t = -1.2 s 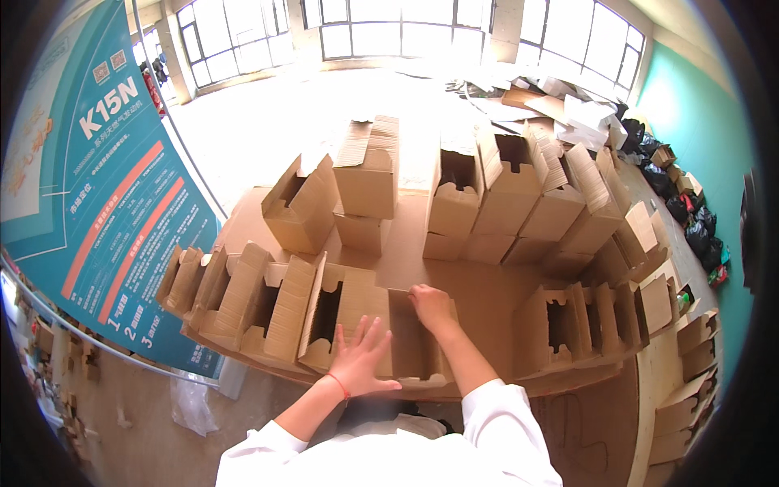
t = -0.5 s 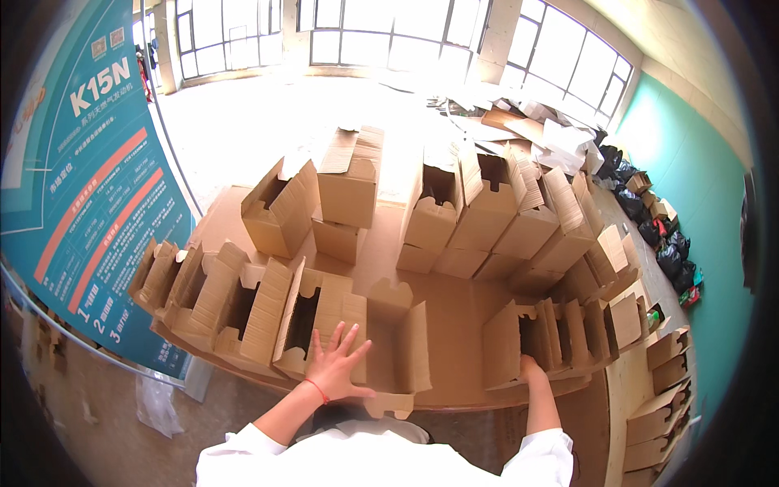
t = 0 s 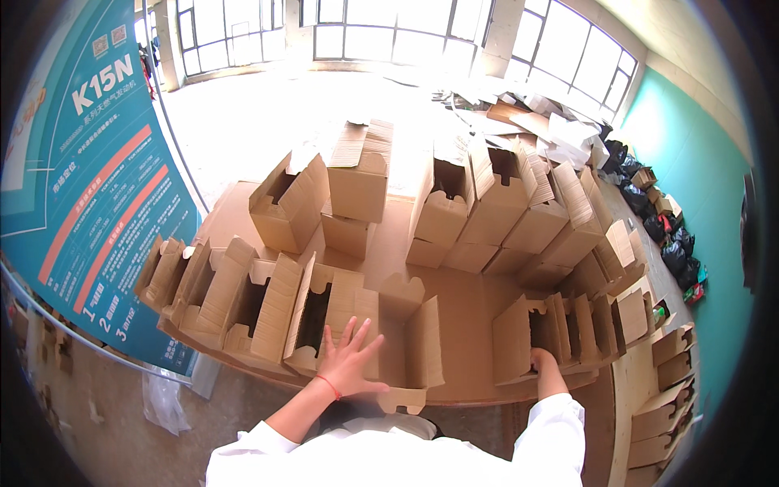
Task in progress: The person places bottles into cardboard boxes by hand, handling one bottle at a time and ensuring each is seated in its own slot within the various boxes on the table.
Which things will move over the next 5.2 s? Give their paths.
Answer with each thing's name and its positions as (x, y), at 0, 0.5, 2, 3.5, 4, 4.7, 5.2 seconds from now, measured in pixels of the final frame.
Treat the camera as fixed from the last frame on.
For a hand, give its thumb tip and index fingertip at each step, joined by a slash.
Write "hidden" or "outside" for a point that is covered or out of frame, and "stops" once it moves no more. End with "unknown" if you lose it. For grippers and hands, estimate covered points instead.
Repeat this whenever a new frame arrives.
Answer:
brown cardboard box with flaps: (406, 344) (407, 344) (407, 339) (396, 334) (395, 341) (378, 336) (381, 334)
brown cardboard box with flaps: (525, 340) (523, 342) (521, 365) (521, 365) (521, 365) (521, 365) (453, 332)
right hand: (515, 363)/(519, 361) (535, 347)/(547, 314) (404, 409)/(402, 375) (404, 318)/(420, 284) (395, 317)/(397, 290) (467, 357)/(494, 334) (427, 354)/(428, 346)

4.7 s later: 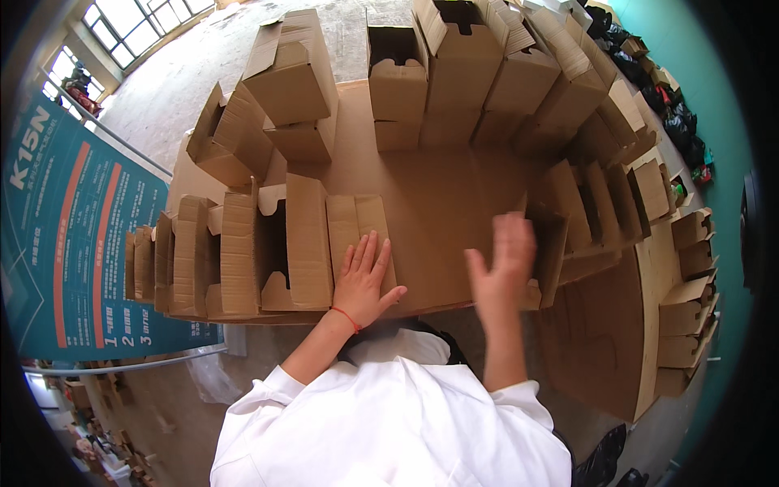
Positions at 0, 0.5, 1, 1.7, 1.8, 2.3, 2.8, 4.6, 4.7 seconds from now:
brown cardboard box with flaps: (542, 256) (442, 226) (434, 234) (442, 231) (439, 228) (441, 230) (444, 228) stops
left hand: (403, 289)/(385, 240) (408, 254)/(389, 221) (399, 250)/(396, 215) (432, 267)/(415, 225) (435, 273)/(417, 222) (418, 272)/(415, 226) (417, 270)/(416, 228) (426, 268)/(420, 226) (426, 266)/(418, 225)
right hand: (468, 253)/(495, 221) (418, 257)/(419, 246) (439, 294)/(442, 276) (441, 301)/(451, 298) (442, 274)/(443, 261) (468, 192)/(465, 171) (565, 222)/(562, 214) (447, 281)/(442, 250) (446, 292)/(448, 261)

